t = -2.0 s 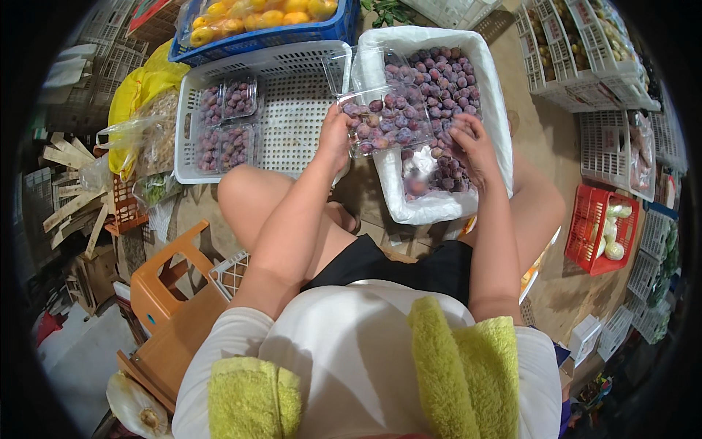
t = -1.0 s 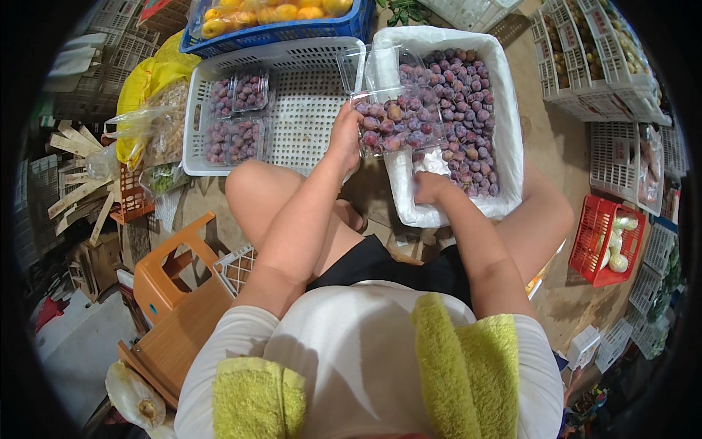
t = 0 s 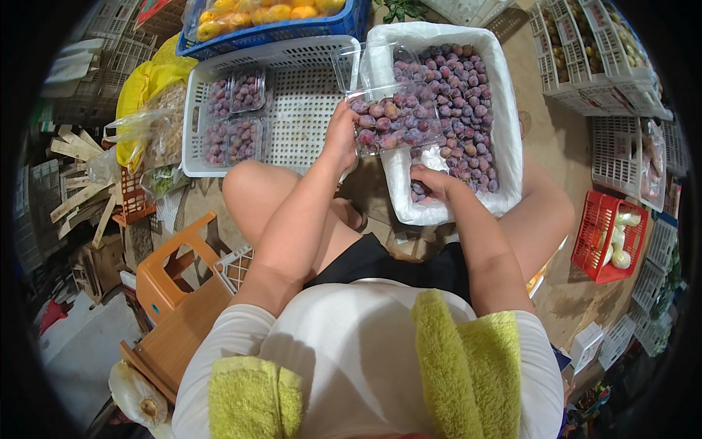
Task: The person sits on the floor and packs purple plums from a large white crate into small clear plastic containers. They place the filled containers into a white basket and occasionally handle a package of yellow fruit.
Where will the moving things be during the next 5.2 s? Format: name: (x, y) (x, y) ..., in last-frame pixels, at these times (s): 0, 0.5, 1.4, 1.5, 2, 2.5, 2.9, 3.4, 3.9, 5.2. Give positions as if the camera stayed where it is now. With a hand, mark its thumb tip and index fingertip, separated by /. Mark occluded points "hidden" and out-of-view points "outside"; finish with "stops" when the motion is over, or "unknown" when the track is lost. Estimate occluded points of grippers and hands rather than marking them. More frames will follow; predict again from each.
left hand: (361, 117)/(367, 95) (362, 115)/(369, 95) (360, 116)/(367, 95) (362, 114)/(370, 94) (358, 116)/(364, 94) (361, 118)/(369, 95) (362, 116)/(369, 94) (361, 117)/(367, 93) (352, 101)/(365, 94) (352, 101)/(360, 92)
right hand: (404, 178)/(404, 170) (405, 169)/(405, 167) (442, 123)/(452, 111) (440, 154)/(444, 143) (440, 191)/(443, 179) (444, 200)/(449, 189) (447, 177)/(448, 170) (388, 124)/(395, 98) (366, 146)/(357, 129) (430, 107)/(434, 101)

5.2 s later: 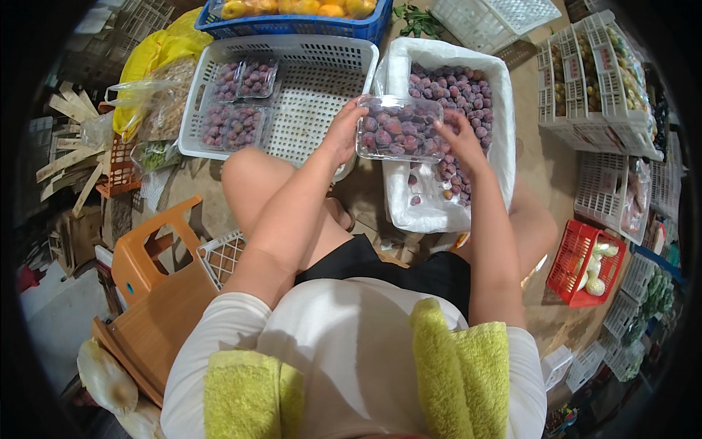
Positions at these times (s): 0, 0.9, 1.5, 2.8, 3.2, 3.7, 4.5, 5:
clear plastic clamshell container of plums: (399, 130) (407, 131) (303, 73) (208, 121) stops
left hand: (365, 103)/(373, 96) (375, 145)/(373, 119) (279, 89)/(298, 79) (439, 417)/(474, 400) outside outside outside outside
right hand: (437, 120)/(440, 116) (441, 164)/(445, 152) (397, 97)/(394, 83) (487, 212)/(487, 199) (525, 272)/(526, 262) (539, 289)/(540, 281) (537, 278)/(537, 269) (529, 279)/(528, 271)

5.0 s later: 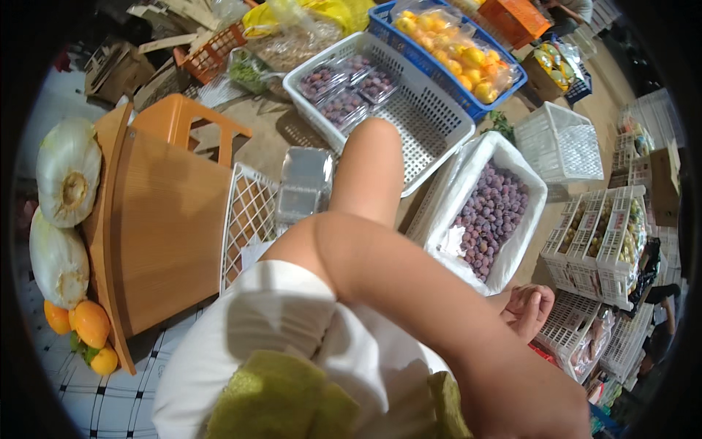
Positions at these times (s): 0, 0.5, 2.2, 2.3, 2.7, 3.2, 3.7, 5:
clear plastic clamshell container: (305, 182) (305, 182) (295, 175) (294, 178) (394, 80) (428, 177) (461, 217) (461, 180)
left hand: outside outside (284, 211)/(296, 183) (281, 208)/(292, 177) (401, 114)/(383, 33) (437, 201)/(447, 144) (433, 211)/(437, 165) (454, 172)/(453, 155)
right hand: (538, 294)/(538, 289) (537, 289)/(536, 283) (457, 254)/(484, 244) (455, 254)/(483, 242) (459, 256)/(472, 249) (459, 254)/(469, 249) (454, 255)/(466, 248) (509, 232)/(514, 228)

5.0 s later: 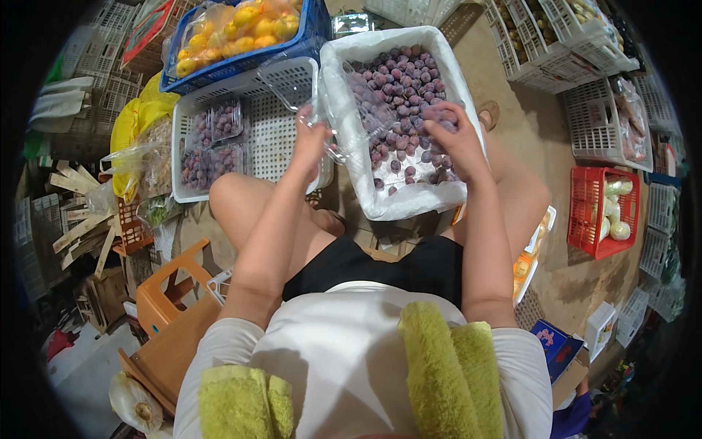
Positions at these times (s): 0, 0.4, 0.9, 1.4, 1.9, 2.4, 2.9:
clear plastic clamshell container: (349, 115) (354, 131) (346, 133) stops
left hand: (325, 126)/(314, 110) (318, 126)/(323, 116) (308, 128)/(313, 120) (310, 130)/(313, 121) (313, 127)/(316, 119) (308, 122)/(314, 117) (303, 125)/(313, 118)
right hand: (427, 123)/(434, 110) (387, 116)/(394, 107) (390, 149)/(421, 135) (386, 140)/(395, 136) (375, 147)/(380, 136) (399, 114)/(400, 103) (401, 121)/(404, 128)

